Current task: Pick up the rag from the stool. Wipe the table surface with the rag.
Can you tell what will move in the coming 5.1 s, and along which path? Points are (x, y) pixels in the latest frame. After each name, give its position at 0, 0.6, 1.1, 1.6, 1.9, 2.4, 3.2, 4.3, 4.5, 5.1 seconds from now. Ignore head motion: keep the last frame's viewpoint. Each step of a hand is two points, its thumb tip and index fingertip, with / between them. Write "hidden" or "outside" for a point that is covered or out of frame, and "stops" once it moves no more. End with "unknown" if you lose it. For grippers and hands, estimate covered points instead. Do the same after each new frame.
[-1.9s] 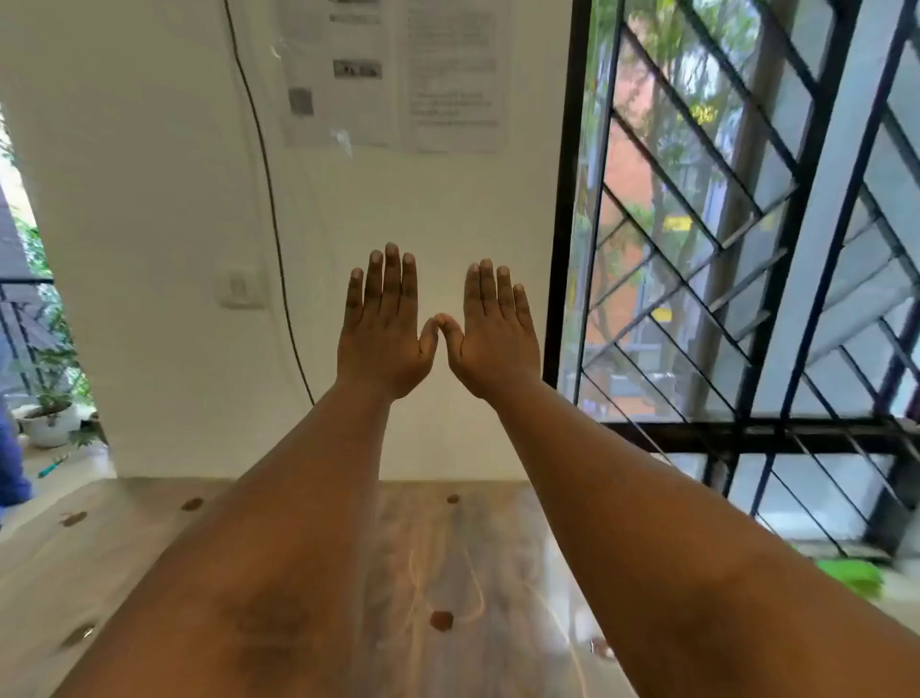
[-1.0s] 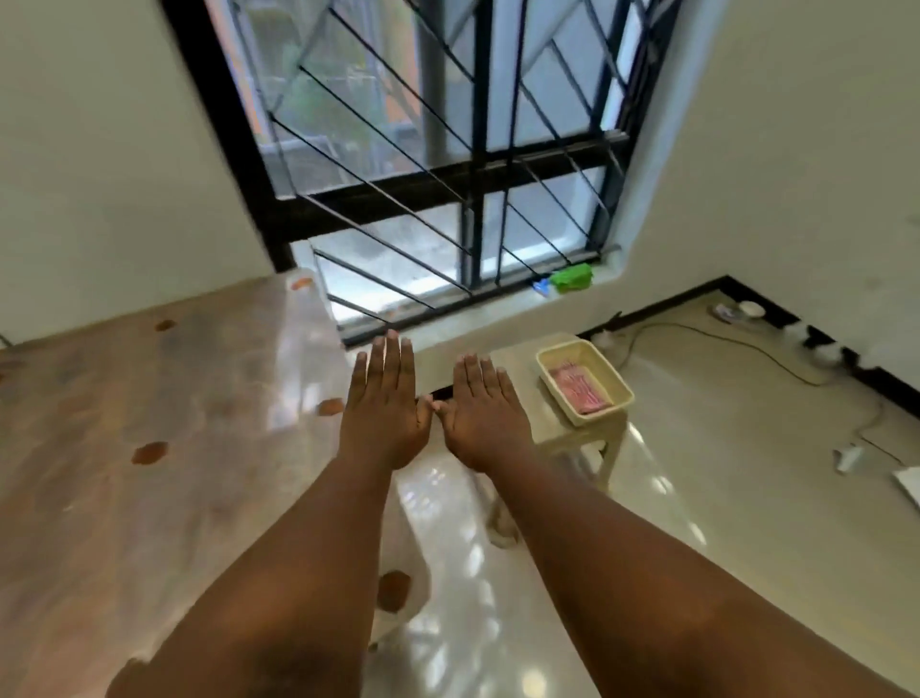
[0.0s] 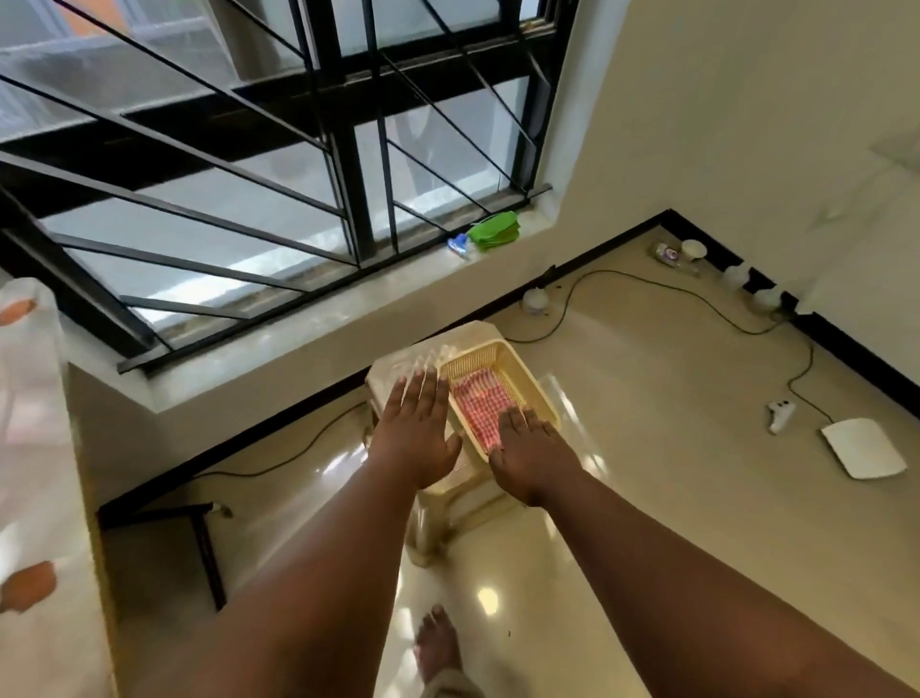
red and white checkered rag: (484, 404) (485, 391) (481, 393) (484, 379) (438, 368) (80, 554) outside outside outside outside
left hand: (464, 424)/(443, 368) (477, 411)/(463, 374) (470, 412)/(458, 375) (444, 408)/(425, 369) (408, 400)/(379, 357) (107, 613)/outside outside outside outside outside
right hand: (493, 442)/(504, 404) (477, 426)/(487, 386) (478, 435)/(486, 393) (501, 392)/(484, 386) (454, 381)/(437, 383) (136, 555)/(70, 574) outside outside outside outside

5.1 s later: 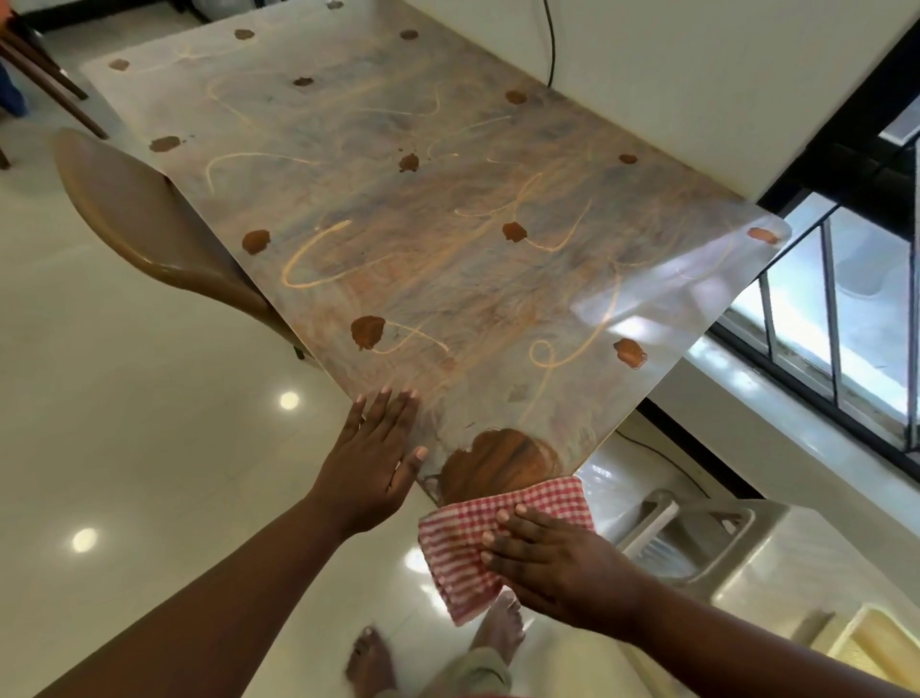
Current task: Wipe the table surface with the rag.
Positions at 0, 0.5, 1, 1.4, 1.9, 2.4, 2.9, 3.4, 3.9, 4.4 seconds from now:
red and white checkered rag: (500, 541) (479, 521) (569, 428) (594, 438) (586, 440) (597, 405) (643, 375) (664, 357) (675, 329) (696, 299)
left hand: (421, 448)/(412, 392) (433, 453)/(428, 396) (469, 439)/(464, 386) (506, 408)/(495, 354) (526, 374)/(525, 325) (522, 335)/(515, 292) (550, 315)/(529, 281) (556, 310)/(533, 276) (590, 307)/(576, 265) (609, 289)/(600, 252)
right hand: (512, 594)/(488, 562) (468, 556)/(456, 527) (560, 443)/(548, 429) (608, 463)/(593, 450) (591, 466)/(577, 453) (592, 430)/(576, 417) (647, 396)/(624, 385) (664, 373)/(643, 373) (669, 351)/(639, 334) (673, 303)/(654, 284)

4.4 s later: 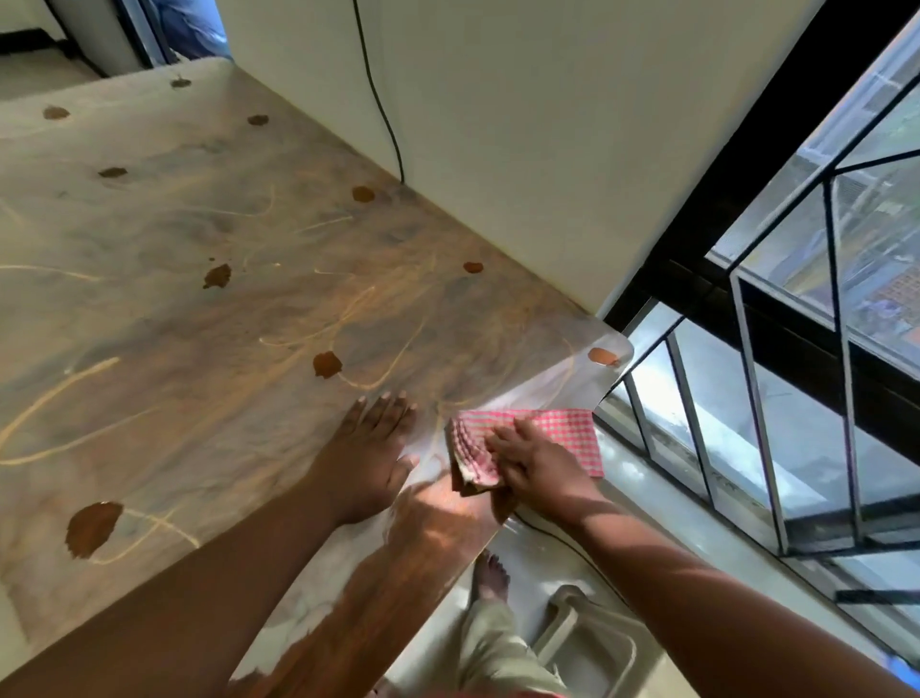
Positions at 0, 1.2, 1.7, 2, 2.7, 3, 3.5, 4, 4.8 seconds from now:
red and white checkered rag: (523, 448) (587, 357) (601, 334) (612, 361) (572, 335) (564, 345) (564, 331) (552, 341) (552, 360)
left hand: (414, 451)/(413, 397) (510, 355)/(494, 323) (513, 352)/(498, 320) (511, 347)/(499, 315) (509, 345)/(498, 314) (474, 343)/(459, 310) (480, 352)/(463, 317) (474, 367)/(458, 329) (442, 379)/(427, 336)
right hand: (497, 455)/(481, 427) (568, 376)/(555, 360) (579, 339)/(568, 326) (600, 373)/(589, 362) (546, 344)/(535, 330) (549, 365)/(534, 354) (541, 344)/(528, 331) (530, 351)/(514, 334) (531, 373)/(511, 353)

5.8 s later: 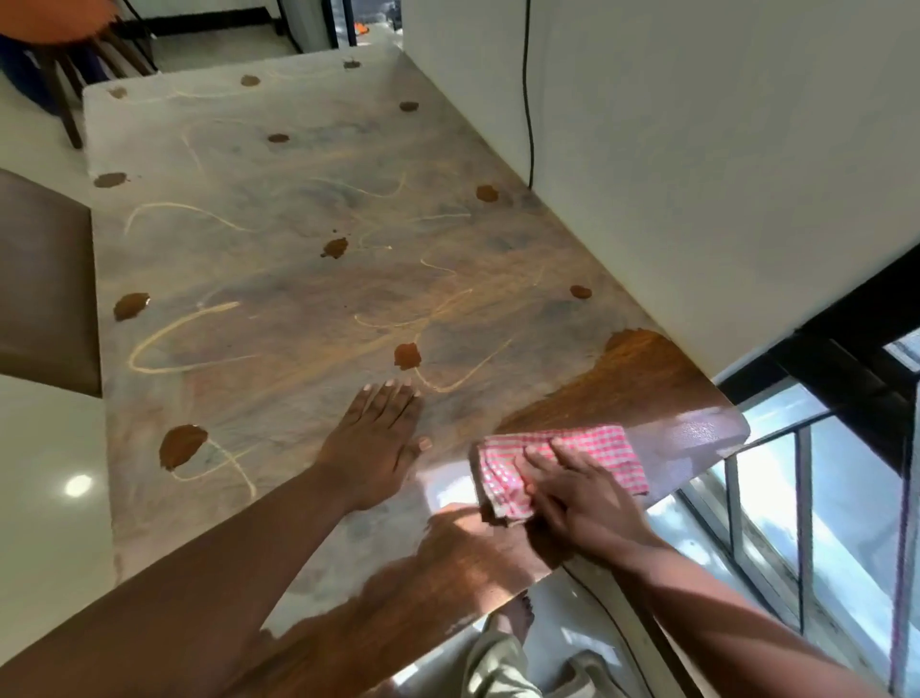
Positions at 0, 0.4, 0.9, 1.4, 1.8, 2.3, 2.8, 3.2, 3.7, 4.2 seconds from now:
red and white checkered rag: (559, 469) (491, 493) (443, 520) (388, 545) (409, 507) (382, 512) (304, 586) (269, 643) (219, 660) (207, 641)
left hand: (424, 435)/(420, 383) (366, 452)/(365, 399) (344, 466)/(339, 411) (287, 489)/(280, 433) (295, 485)/(288, 431) (247, 501)/(247, 442) (117, 561)/(125, 493) (89, 607)/(102, 535) (51, 613)/(80, 531) (58, 576)/(79, 501)
right hand: (531, 487)/(514, 462) (457, 515)/(446, 500) (408, 551)/(395, 509) (351, 589)/(343, 546) (362, 543)/(356, 498) (341, 558)/(329, 514) (246, 632)/(248, 569) (227, 687)/(227, 624) outside/(175, 659) outside/(159, 643)

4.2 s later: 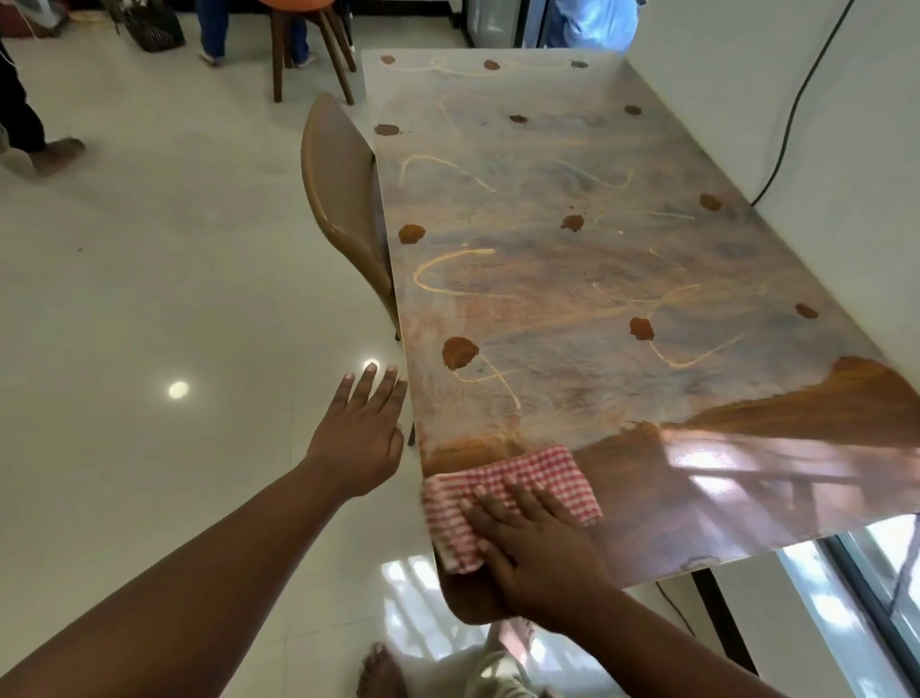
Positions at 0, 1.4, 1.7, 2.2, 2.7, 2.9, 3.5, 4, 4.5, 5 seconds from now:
red and white checkered rag: (509, 502) (590, 401) (552, 433) (495, 440) (460, 424) (496, 446) (532, 395) (503, 411) (509, 399) (550, 401)
left hand: (397, 420)/(399, 371) (480, 385)/(458, 345) (451, 398)/(432, 358) (407, 383)/(400, 346) (395, 385)/(395, 347) (386, 382)/(392, 342) (400, 382)/(401, 342) (393, 385)/(401, 341) (399, 382)/(407, 338) (445, 374)/(449, 336)
right hand: (482, 539)/(462, 494) (558, 423)/(542, 391) (533, 468)/(507, 434) (461, 477)/(447, 438) (415, 454)/(413, 411) (462, 473)/(457, 433) (493, 397)/(501, 365) (469, 436)/(461, 401) (472, 418)/(469, 385) (509, 413)/(508, 383)

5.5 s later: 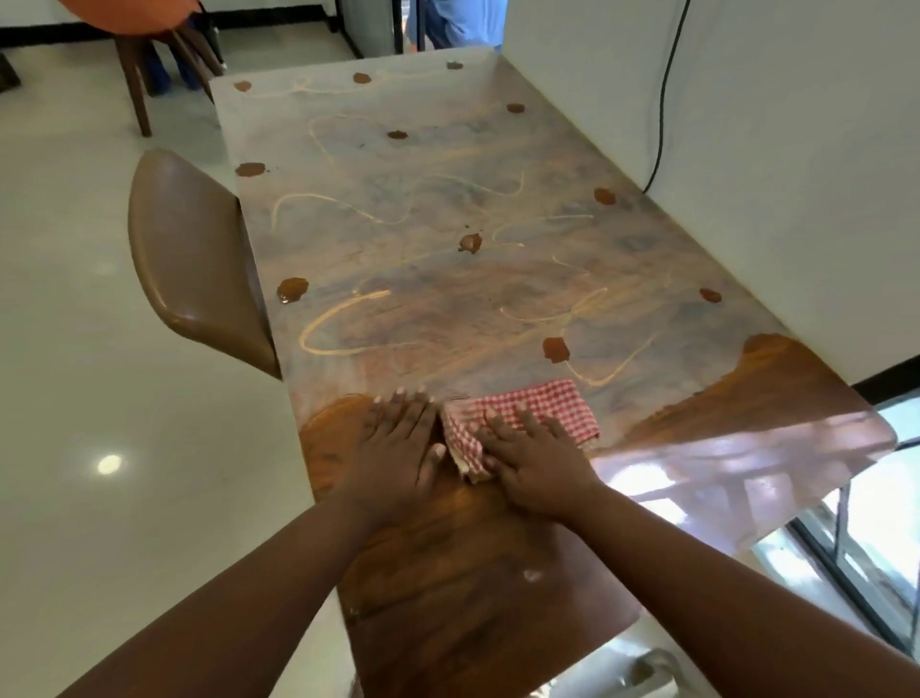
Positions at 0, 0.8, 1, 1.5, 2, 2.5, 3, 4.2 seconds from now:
red and white checkered rag: (517, 425) (646, 401) (611, 390) (653, 385) (681, 368) (718, 354) (742, 370) (731, 342)
left hand: (442, 442)/(433, 392) (514, 380)/(495, 342) (527, 375)/(509, 338) (530, 379)/(515, 339) (555, 363)/(535, 325) (588, 343)/(563, 311) (608, 345)/(561, 307) (609, 354)/(553, 299)
right hand: (487, 454)/(473, 419) (624, 430)/(597, 393) (581, 411)/(559, 379) (616, 401)/(600, 370) (645, 385)/(628, 355) (687, 373)/(666, 344) (719, 395)/(690, 367) (697, 359)/(677, 337)

